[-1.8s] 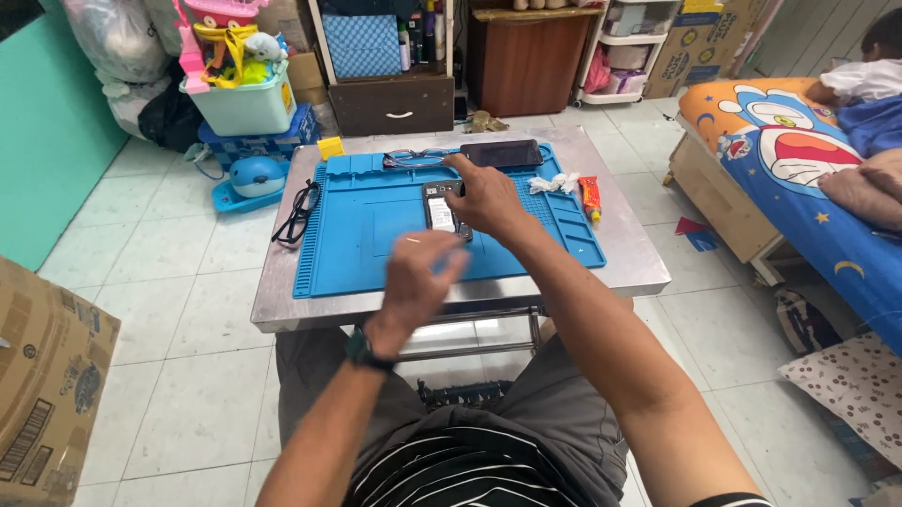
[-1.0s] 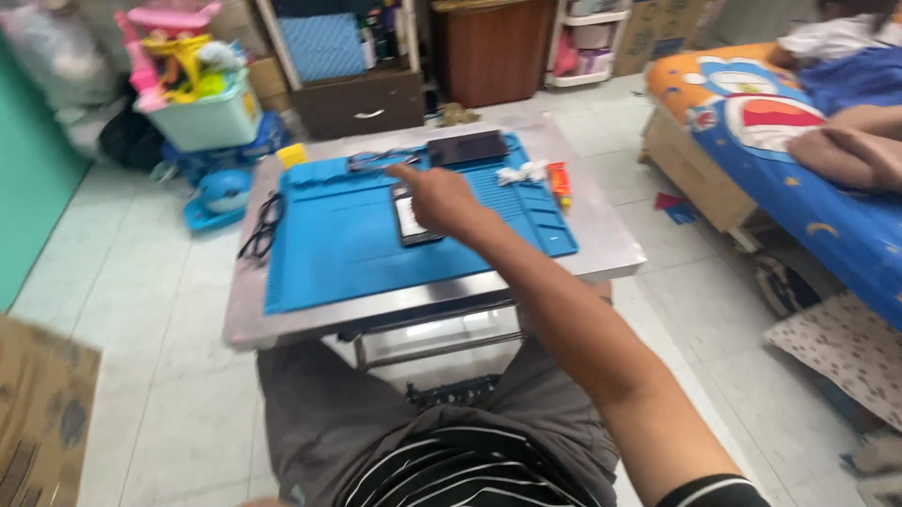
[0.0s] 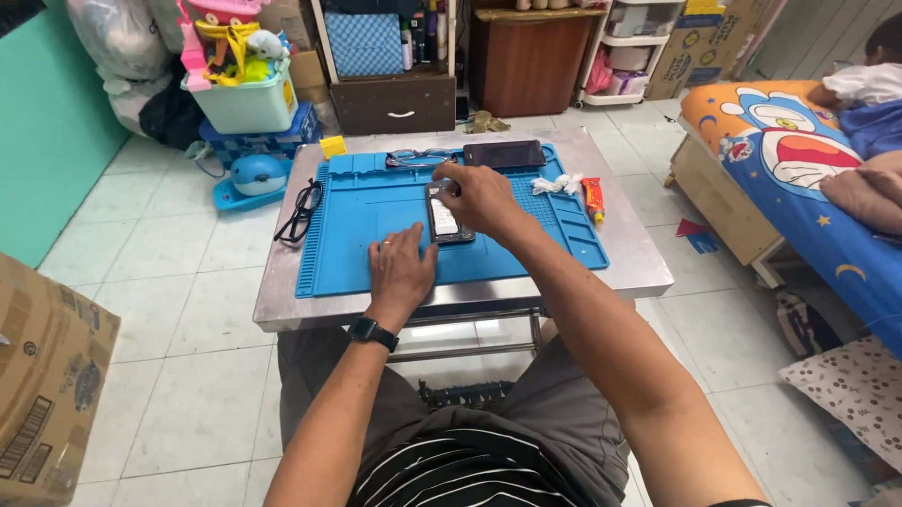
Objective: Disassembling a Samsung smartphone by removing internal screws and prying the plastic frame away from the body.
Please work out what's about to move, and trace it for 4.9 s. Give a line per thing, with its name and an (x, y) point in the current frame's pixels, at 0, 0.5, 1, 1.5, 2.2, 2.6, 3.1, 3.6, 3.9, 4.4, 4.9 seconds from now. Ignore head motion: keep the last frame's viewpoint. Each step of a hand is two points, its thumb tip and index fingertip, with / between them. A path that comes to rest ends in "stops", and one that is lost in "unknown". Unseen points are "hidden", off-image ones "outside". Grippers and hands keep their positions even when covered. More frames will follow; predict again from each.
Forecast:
small black screwdriver: (450, 190) (454, 195) (458, 199) (464, 209) (458, 196) (459, 191) (450, 194) (458, 193) (457, 192) (460, 194) (475, 200)
left hand: (434, 245)/(421, 225) (443, 252)/(434, 231) (444, 251)/(432, 242) (442, 253)/(431, 241) (444, 254)/(432, 243) (444, 254)/(432, 242) (445, 258)/(434, 244) (441, 257)/(432, 247) (443, 258)/(433, 248) (446, 260)/(439, 239) (446, 259)/(441, 241)
right hand: (450, 197)/(430, 178) (454, 193)/(433, 176) (459, 193)/(448, 175) (460, 190)/(468, 187) (454, 189)/(450, 174) (459, 193)/(438, 164) (455, 197)/(429, 169) (458, 193)/(439, 164) (451, 194)/(439, 167) (453, 191)/(442, 164) (464, 187)/(457, 167)

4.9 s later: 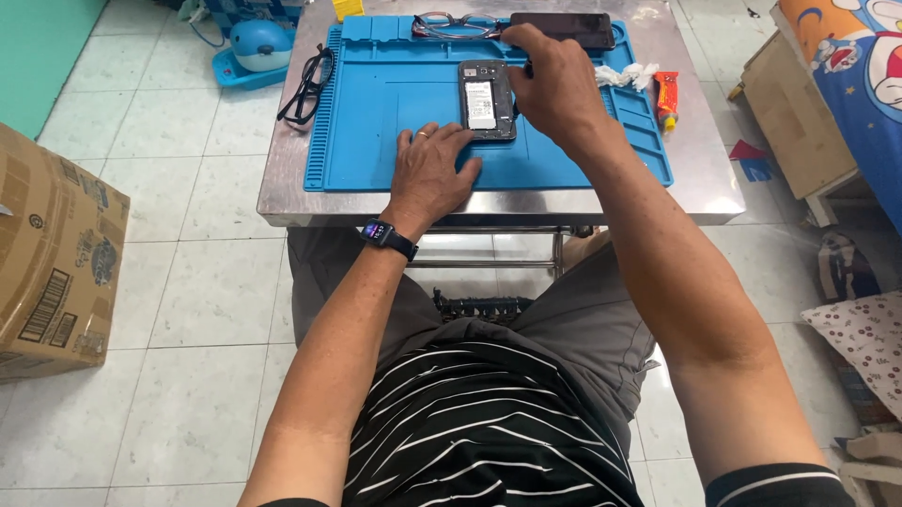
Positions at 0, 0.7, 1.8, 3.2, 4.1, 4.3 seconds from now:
black-framed eyeglasses: (306, 86) (306, 86) (306, 86) (306, 86) (316, 71) (318, 52)
left hand: (479, 158)/(473, 136) (479, 160)/(472, 135) (479, 159)/(472, 136) (479, 158)/(472, 135) (310, 80)/(301, 72) (317, 69)/(316, 62)
right hand: (511, 66)/(505, 35) (510, 66)/(506, 34) (521, 66)/(518, 49) (516, 65)/(520, 49) (516, 63)/(518, 37) (520, 71)/(512, 39)

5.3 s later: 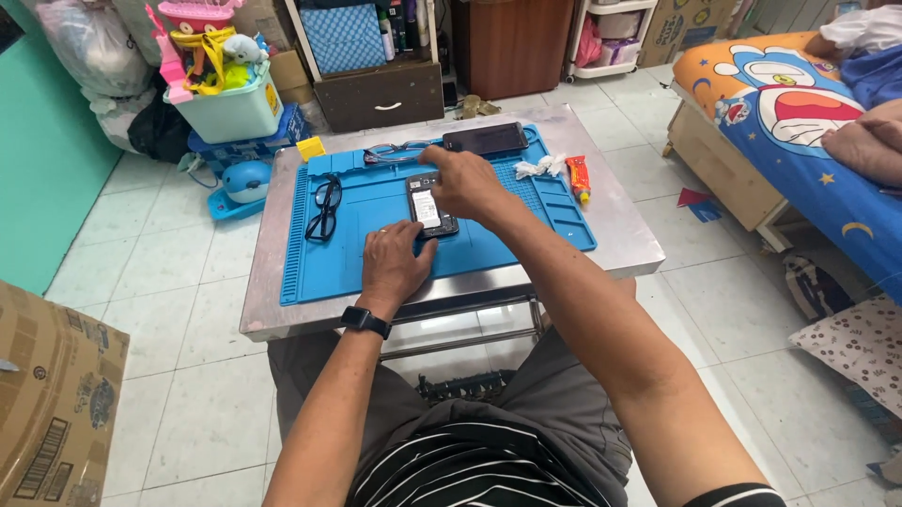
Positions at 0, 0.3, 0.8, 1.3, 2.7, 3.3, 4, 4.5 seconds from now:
left hand: (437, 243)/(424, 225) (440, 240)/(415, 217) (426, 243)/(412, 214) (400, 244)/(403, 231) (406, 244)/(414, 241) stops
right hand: (441, 179)/(423, 163) (443, 180)/(429, 162) (440, 179)/(426, 164) (439, 181)/(425, 159) (440, 176)/(429, 160) (440, 186)/(419, 159) (439, 185)/(426, 161) (442, 173)/(441, 163)

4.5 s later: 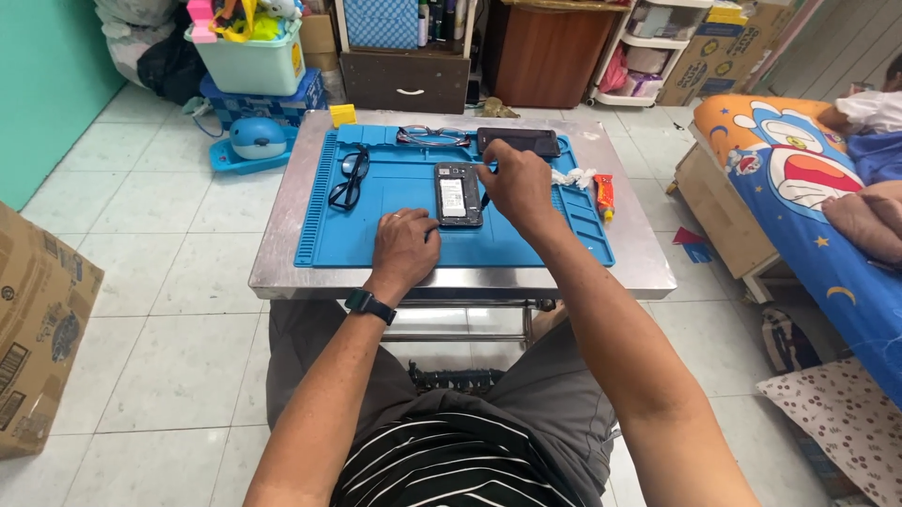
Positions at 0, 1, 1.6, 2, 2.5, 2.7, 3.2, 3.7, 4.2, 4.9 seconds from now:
small black screwdriver: (489, 183) (476, 179) (477, 180) (486, 177) (479, 185) (484, 178) (468, 176) (466, 181) (478, 178) (479, 180)
right hand: (483, 168)/(484, 159) (477, 177)/(460, 155) (475, 182)/(463, 150) (480, 179)/(474, 149) (479, 172)/(476, 156) (478, 175)/(473, 150) (472, 175)/(448, 152) (472, 179)/(451, 161) (477, 178)/(461, 151) (478, 179)/(461, 151)

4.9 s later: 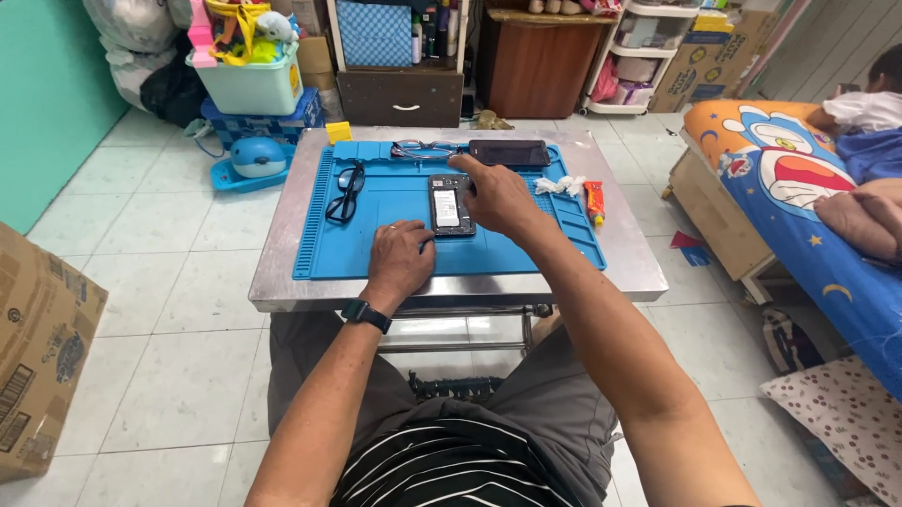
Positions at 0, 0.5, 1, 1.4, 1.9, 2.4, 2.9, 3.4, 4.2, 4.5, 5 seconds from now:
right hand: (470, 189)/(453, 163) (475, 187)/(463, 163) (468, 188)/(445, 165) (469, 185)/(455, 169) (470, 188)/(454, 162) (466, 186)/(462, 171) (475, 173)/(474, 164) (474, 177)/(473, 167) (478, 177)/(474, 162) (477, 171)/(473, 158) (473, 173)/(459, 152)

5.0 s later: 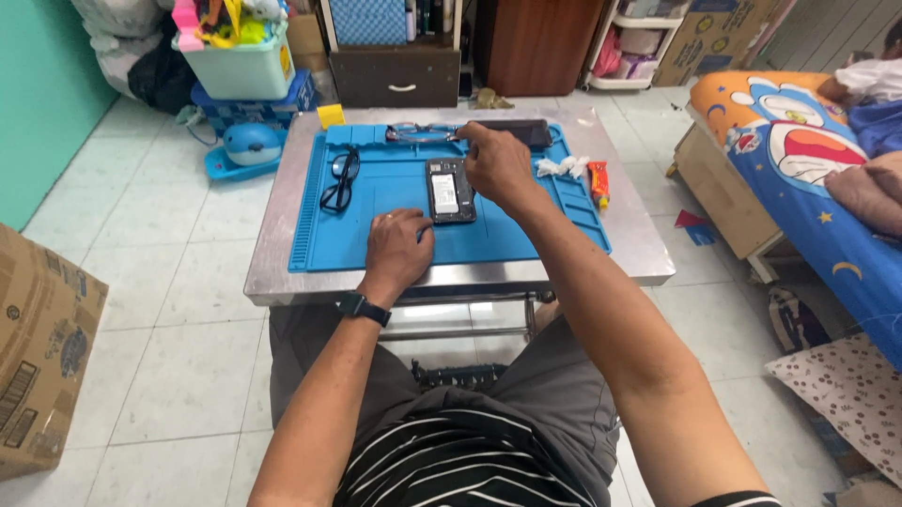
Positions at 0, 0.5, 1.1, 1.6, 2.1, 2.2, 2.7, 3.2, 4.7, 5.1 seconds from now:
small black screwdriver: (472, 158) (477, 160) (478, 175) (472, 179) (475, 170) (474, 169) (468, 161) (465, 167) stops
left hand: (432, 229)/(434, 223) (431, 228)/(433, 222) (430, 229)/(433, 223) (430, 229)/(432, 223) (430, 227)/(432, 222) (430, 228)/(432, 222) (433, 225)/(434, 211) (457, 216)/(439, 208) (449, 220)/(434, 224) (448, 222)/(434, 224)
right hand: (470, 156)/(455, 134) (474, 160)/(461, 135) (468, 162)/(469, 142) (467, 159)/(471, 153) (475, 156)/(470, 145) (472, 158)/(465, 140) (458, 158)/(448, 124) (469, 157)/(456, 135) stops

